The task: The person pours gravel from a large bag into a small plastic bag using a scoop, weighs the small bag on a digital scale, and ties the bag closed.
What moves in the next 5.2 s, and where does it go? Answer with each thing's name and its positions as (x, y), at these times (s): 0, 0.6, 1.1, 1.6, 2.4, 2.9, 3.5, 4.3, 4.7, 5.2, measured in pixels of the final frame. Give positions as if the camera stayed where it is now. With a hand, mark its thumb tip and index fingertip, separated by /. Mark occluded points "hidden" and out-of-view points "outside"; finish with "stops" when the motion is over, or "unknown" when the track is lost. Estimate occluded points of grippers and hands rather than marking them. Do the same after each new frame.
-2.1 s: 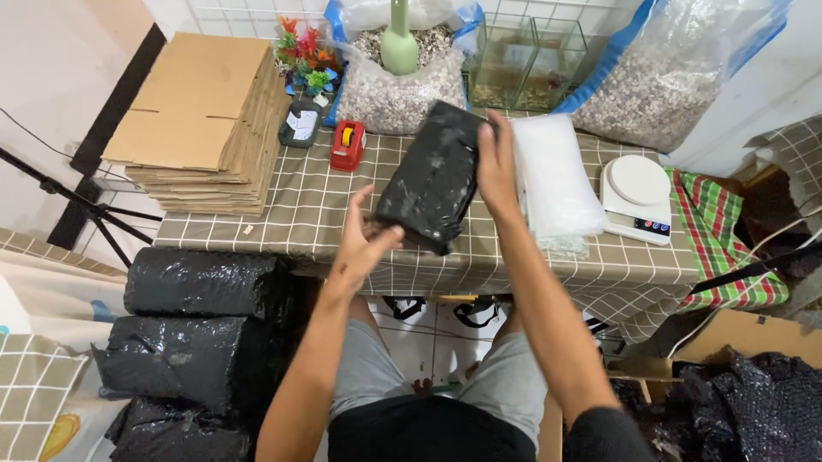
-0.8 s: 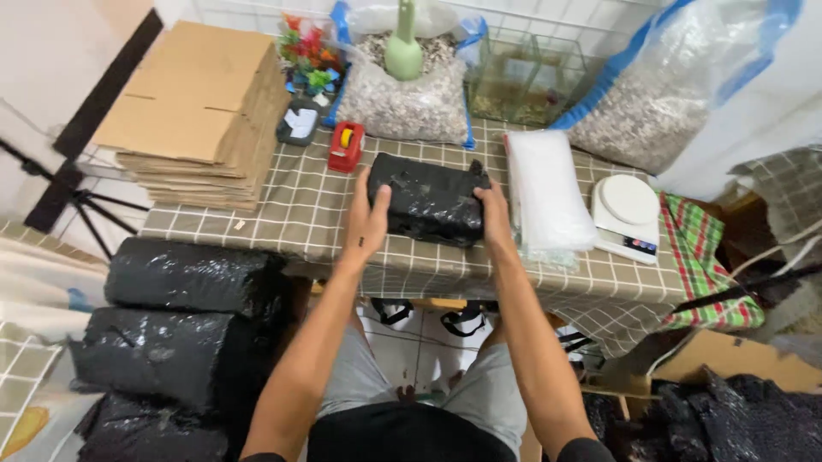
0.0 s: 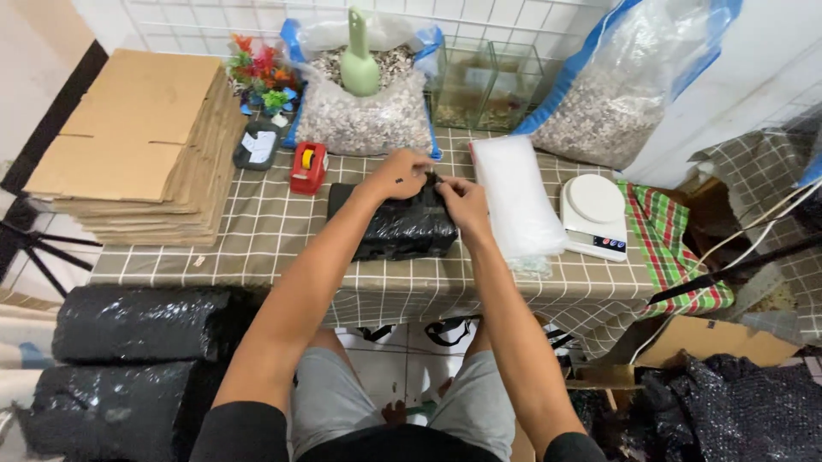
left hand: (422, 174)/(438, 165) (425, 182)/(433, 173) (432, 185)/(434, 182) (413, 158)/(429, 165) (303, 163)/(303, 174) (309, 165)/(309, 175) (303, 188)/(305, 186) (430, 185)/(421, 160) (429, 181)/(413, 166) (428, 186)/(419, 184)
right hand: (434, 184)/(434, 180) (435, 185)/(440, 177) (443, 192)/(438, 181) (452, 208)/(434, 193) stops

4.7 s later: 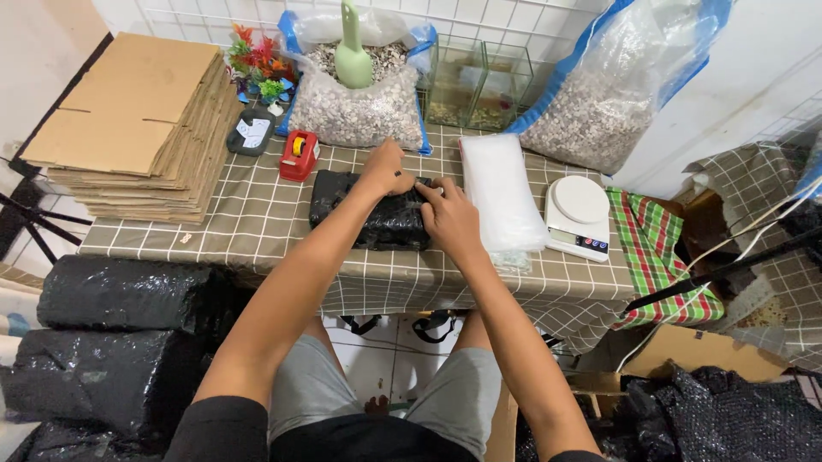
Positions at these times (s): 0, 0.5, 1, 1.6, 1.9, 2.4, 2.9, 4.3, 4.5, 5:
black plastic-wrapped package: (371, 209) (371, 210) (373, 211) (374, 211) (373, 210) (373, 211) (375, 196) (373, 204) (375, 203) (377, 174)
left hand: (409, 177)/(395, 162) (410, 182)/(402, 180) (418, 186)/(387, 168) (411, 171)/(407, 146) (421, 174)/(404, 145) (305, 165)/(298, 158) (297, 179)/(316, 177) (421, 209)/(405, 178) (358, 158)/(347, 129) (292, 169)/(304, 137)
right hand: (428, 203)/(416, 187) (426, 202)/(417, 189) (428, 203)/(416, 188) (430, 203)/(417, 187) (430, 204)/(429, 177) (463, 201)/(458, 195) (459, 181)/(440, 171) (426, 203)/(424, 183) (436, 197)/(453, 168) (461, 173)/(452, 143)

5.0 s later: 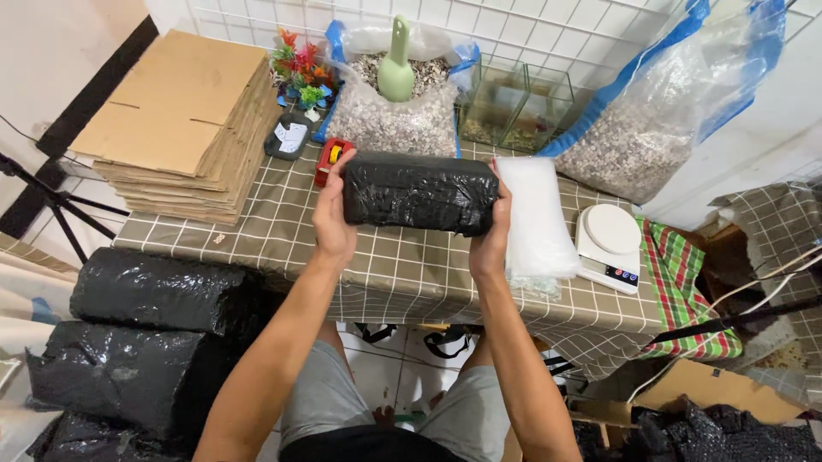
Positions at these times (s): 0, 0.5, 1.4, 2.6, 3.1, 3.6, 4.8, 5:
black plastic-wrapped package: (419, 193) (406, 220) stops
left hand: (334, 181)/(346, 149) (342, 188)/(353, 194) (325, 154)/(320, 167) (322, 174)/(327, 188) (347, 167)/(349, 161) (404, 201)/(400, 170) (391, 211)/(401, 202) (390, 214)/(401, 197)
right hand: (504, 198)/(495, 167) (466, 215)/(468, 213) (406, 226)/(412, 187) (408, 226)/(415, 188) (440, 168)/(432, 159) (413, 191)/(410, 182) (415, 196)/(414, 194) (413, 195)/(413, 194)

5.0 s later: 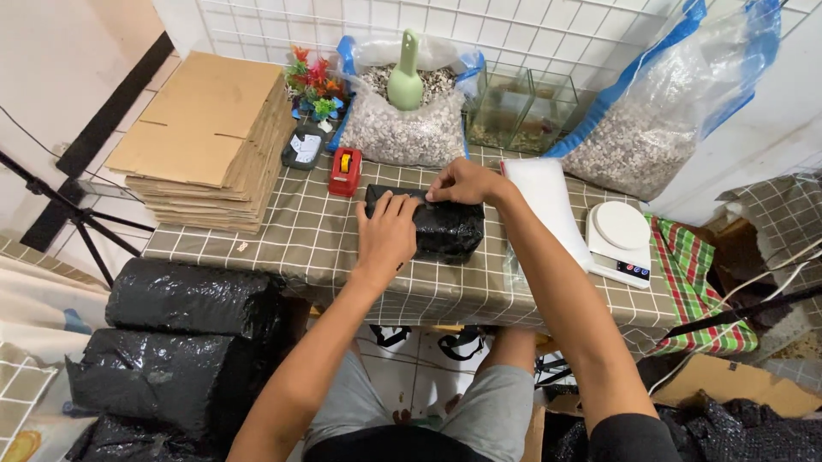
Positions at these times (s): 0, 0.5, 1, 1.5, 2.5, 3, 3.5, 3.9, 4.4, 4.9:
black plastic-wrapped package: (423, 223) (422, 223) (420, 224) (420, 224) (421, 217) (424, 213) (421, 226) (399, 222) (125, 336) outside
left hand: (407, 218)/(417, 202) (407, 222)/(420, 205) (410, 222)/(422, 200) (431, 236)/(428, 212) (368, 190)/(359, 194) (348, 212)/(357, 212) (378, 206)/(364, 188) (336, 201)/(332, 181) outside/(2, 309) outside/(8, 456)
right hand: (428, 199)/(428, 198) (422, 203)/(425, 200) (430, 203)/(435, 172) (426, 199)/(433, 177) (480, 210)/(478, 209) (514, 213)/(490, 210) (472, 207)/(473, 198) (453, 202)/(457, 191) (233, 333)/(250, 282) outside/(205, 455)

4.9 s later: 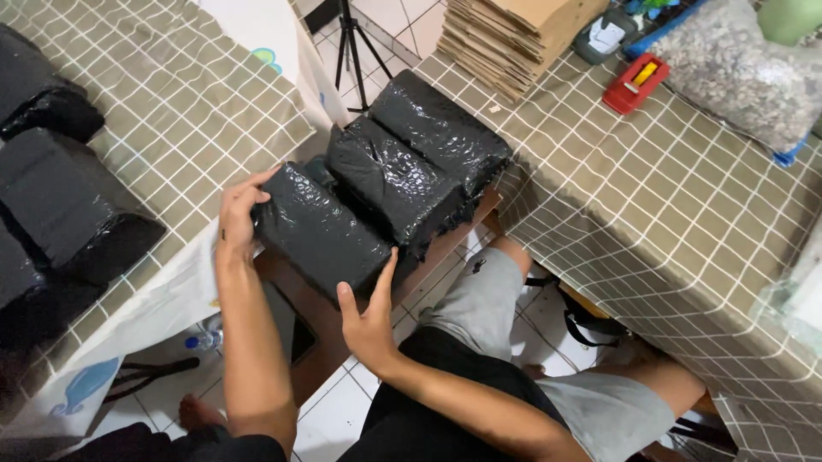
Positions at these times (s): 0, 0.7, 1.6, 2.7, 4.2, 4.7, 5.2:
black plastic-wrapped package: (322, 234) (348, 226) (352, 226) (351, 227) (348, 227) (341, 221) (344, 220)
left hand: (269, 197)/(282, 165) (297, 184)/(306, 153) (327, 209)/(283, 181) (318, 146)/(328, 146) (292, 131)/(317, 148) (289, 144)/(311, 171) (290, 158)/(315, 175)
right hand: (343, 287)/(393, 253) (361, 272)/(416, 248) (413, 218)/(456, 186) (380, 268)/(425, 235) (392, 269)/(431, 244) (402, 262)/(415, 256) (408, 263)/(421, 261)

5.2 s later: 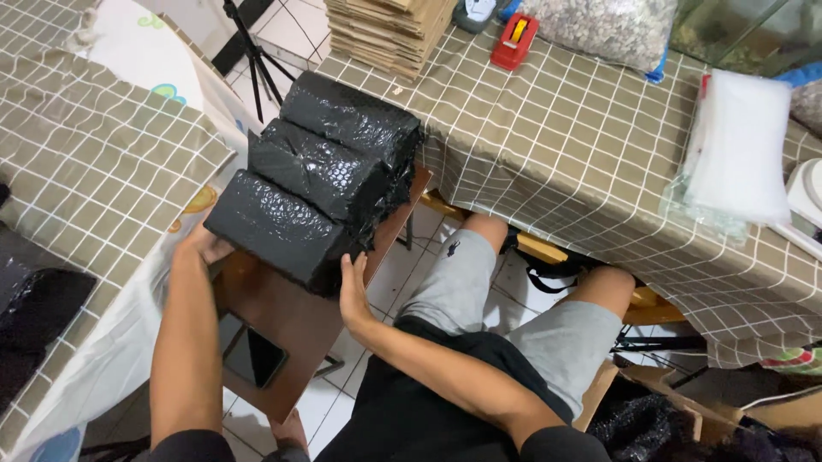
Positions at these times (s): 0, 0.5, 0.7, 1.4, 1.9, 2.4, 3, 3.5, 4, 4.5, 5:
stack of clear plastic bags: (738, 149) (738, 149) (738, 149) (738, 149) (718, 153) (726, 150) (736, 150) stops
left hand: (209, 184)/(243, 198) (174, 215)/(180, 200) (245, 166)/(246, 158) (690, 142)/(684, 105) (727, 108)/(693, 98) (734, 91)/(693, 81) (567, 120)/(563, 124) (565, 130)/(564, 127) (577, 134)/(578, 104) (578, 139)/(576, 112) (585, 111)/(574, 84)
right hand: (348, 253)/(365, 253) (511, 229)/(494, 221) (631, 214)/(607, 206) outside (805, 127)/(749, 131) (815, 137)/(777, 145) (820, 66)/(787, 73) (582, 119)/(580, 149) (617, 113)/(612, 141) (600, 108)/(595, 137) (589, 118)/(617, 95)

